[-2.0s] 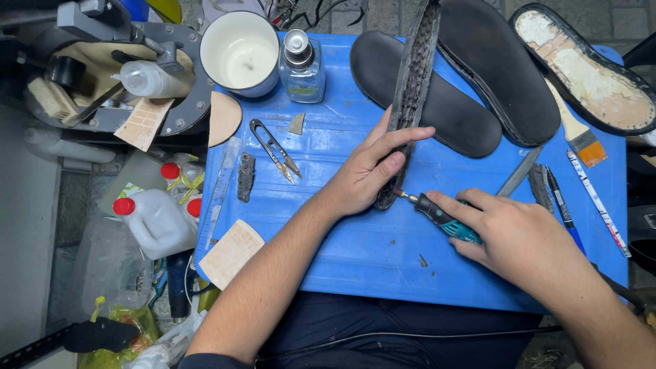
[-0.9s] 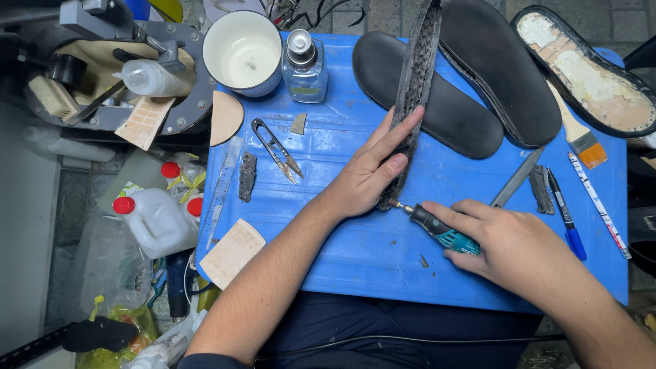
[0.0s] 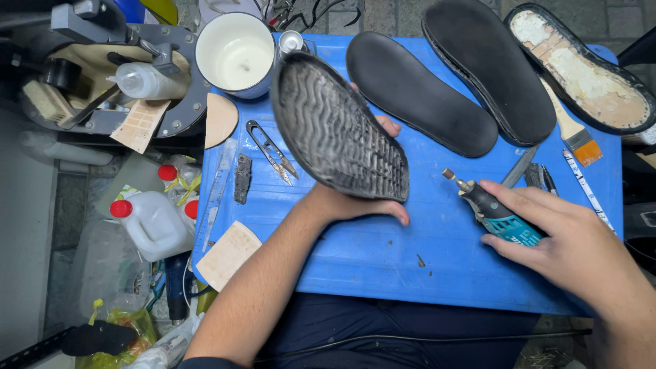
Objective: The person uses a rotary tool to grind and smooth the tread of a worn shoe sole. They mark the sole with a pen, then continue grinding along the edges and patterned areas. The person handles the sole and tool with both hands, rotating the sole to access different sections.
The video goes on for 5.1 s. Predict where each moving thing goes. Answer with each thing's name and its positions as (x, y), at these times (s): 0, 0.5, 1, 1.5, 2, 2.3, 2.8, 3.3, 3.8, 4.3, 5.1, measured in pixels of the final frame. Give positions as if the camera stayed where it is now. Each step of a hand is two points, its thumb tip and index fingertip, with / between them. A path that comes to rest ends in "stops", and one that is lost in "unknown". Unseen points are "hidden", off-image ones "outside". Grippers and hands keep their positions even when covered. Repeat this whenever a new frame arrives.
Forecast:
worn black treaded shoe sole: (338, 131) (359, 246) (300, 212) (296, 207) (295, 206) (292, 203) (288, 194) (287, 191) (296, 205) (298, 210) (300, 214)
teal and black rotary tool: (502, 220) (499, 225) (464, 213) (450, 203) (449, 216) (449, 217) (454, 207) (450, 217) (451, 220) stops
left hand: (409, 223)/(388, 125) (378, 181)/(381, 179) (348, 111)/(346, 168) (348, 115)/(345, 170) (352, 120)/(343, 174) (356, 121)/(341, 172) (351, 123)/(337, 169) (350, 124)/(336, 171) (362, 139)/(345, 174) (361, 145)/(345, 175) (364, 150)/(347, 177)
right hand: (488, 244)/(482, 184) (480, 248)/(479, 193) (450, 235)/(433, 177) (447, 226)/(419, 171) (448, 236)/(418, 180) (447, 238)/(419, 182) (450, 230)/(421, 174) (446, 237)/(418, 181) (449, 241)/(419, 185) (450, 242)/(421, 188) (447, 246)/(415, 191)

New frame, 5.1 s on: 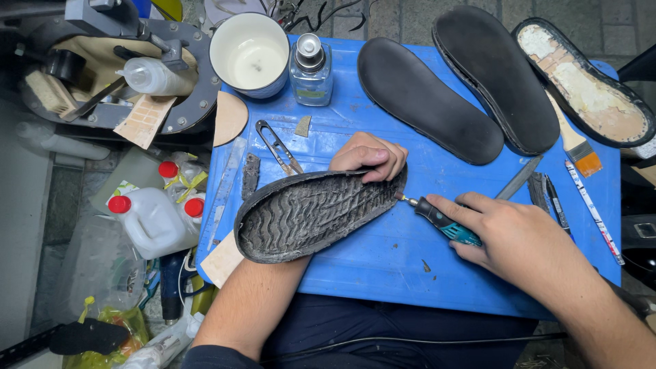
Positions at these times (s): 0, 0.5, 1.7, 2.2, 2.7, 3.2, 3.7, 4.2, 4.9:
worn black treaded shoe sole: (316, 213) (317, 217) (318, 221) (316, 219) (315, 216) (317, 222) (319, 227) (317, 229) (366, 222)
teal and black rotary tool: (456, 229) (455, 228) (457, 227) (458, 219) (460, 220) (457, 231) (457, 231) (453, 232) (507, 248)
left hand: (383, 153)/(363, 179) (384, 158)/(363, 181) (387, 165)/(366, 186) (385, 165)/(365, 184) (384, 164)/(363, 181) (384, 169)/(365, 185) (387, 172)/(368, 189) (386, 173)/(367, 190) (382, 177)/(377, 166)
right hand: (456, 251)/(425, 196) (458, 248)/(430, 195) (460, 249)/(432, 196) (458, 240)/(432, 187) (460, 242)/(432, 186) (459, 251)/(428, 196) (459, 251)/(431, 197) (451, 253)/(422, 199) (497, 229)/(483, 185)

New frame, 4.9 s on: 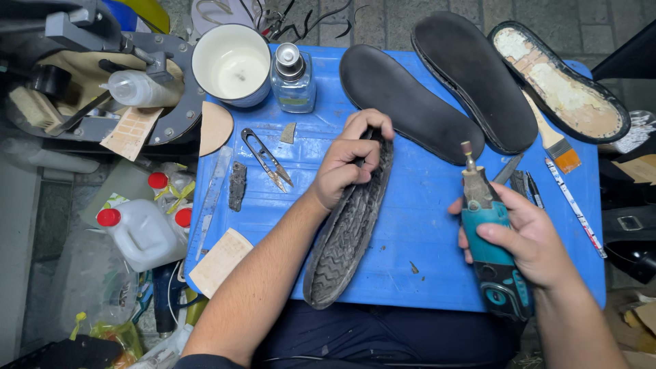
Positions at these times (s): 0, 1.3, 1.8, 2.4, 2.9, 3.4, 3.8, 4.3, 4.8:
worn black treaded shoe sole: (351, 225) (373, 226) (360, 235) (333, 249) (328, 251) stops
teal and black rotary tool: (490, 244) (483, 237) (470, 239) (438, 222) (422, 203) (422, 199) (421, 202) stops
left hand: (364, 180)/(359, 169) (367, 165)/(371, 98) (337, 127)/(349, 114) (353, 112)/(369, 144) (360, 112)/(374, 145) (359, 112)/(375, 145) (347, 105)/(372, 144) stops
right hand: (479, 226)/(464, 183) (490, 217)/(486, 181) (468, 217)/(462, 185) (423, 248)/(412, 192) (411, 226)/(392, 175) (414, 221)/(392, 172) (413, 223)/(390, 174) stops

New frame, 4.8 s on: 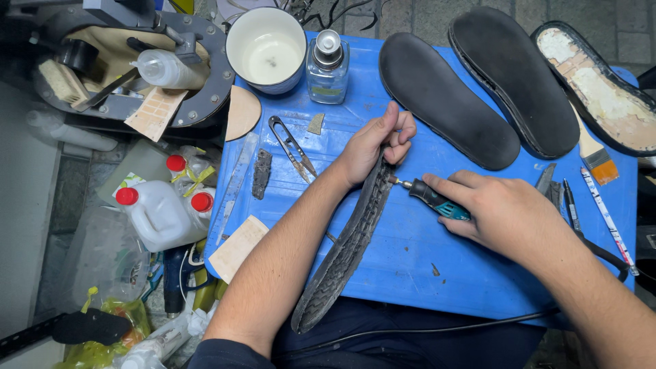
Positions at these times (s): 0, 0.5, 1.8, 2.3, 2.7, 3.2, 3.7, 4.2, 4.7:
left hand: (388, 101)/(399, 142) (389, 102)/(398, 141) (398, 107)/(397, 141) stops

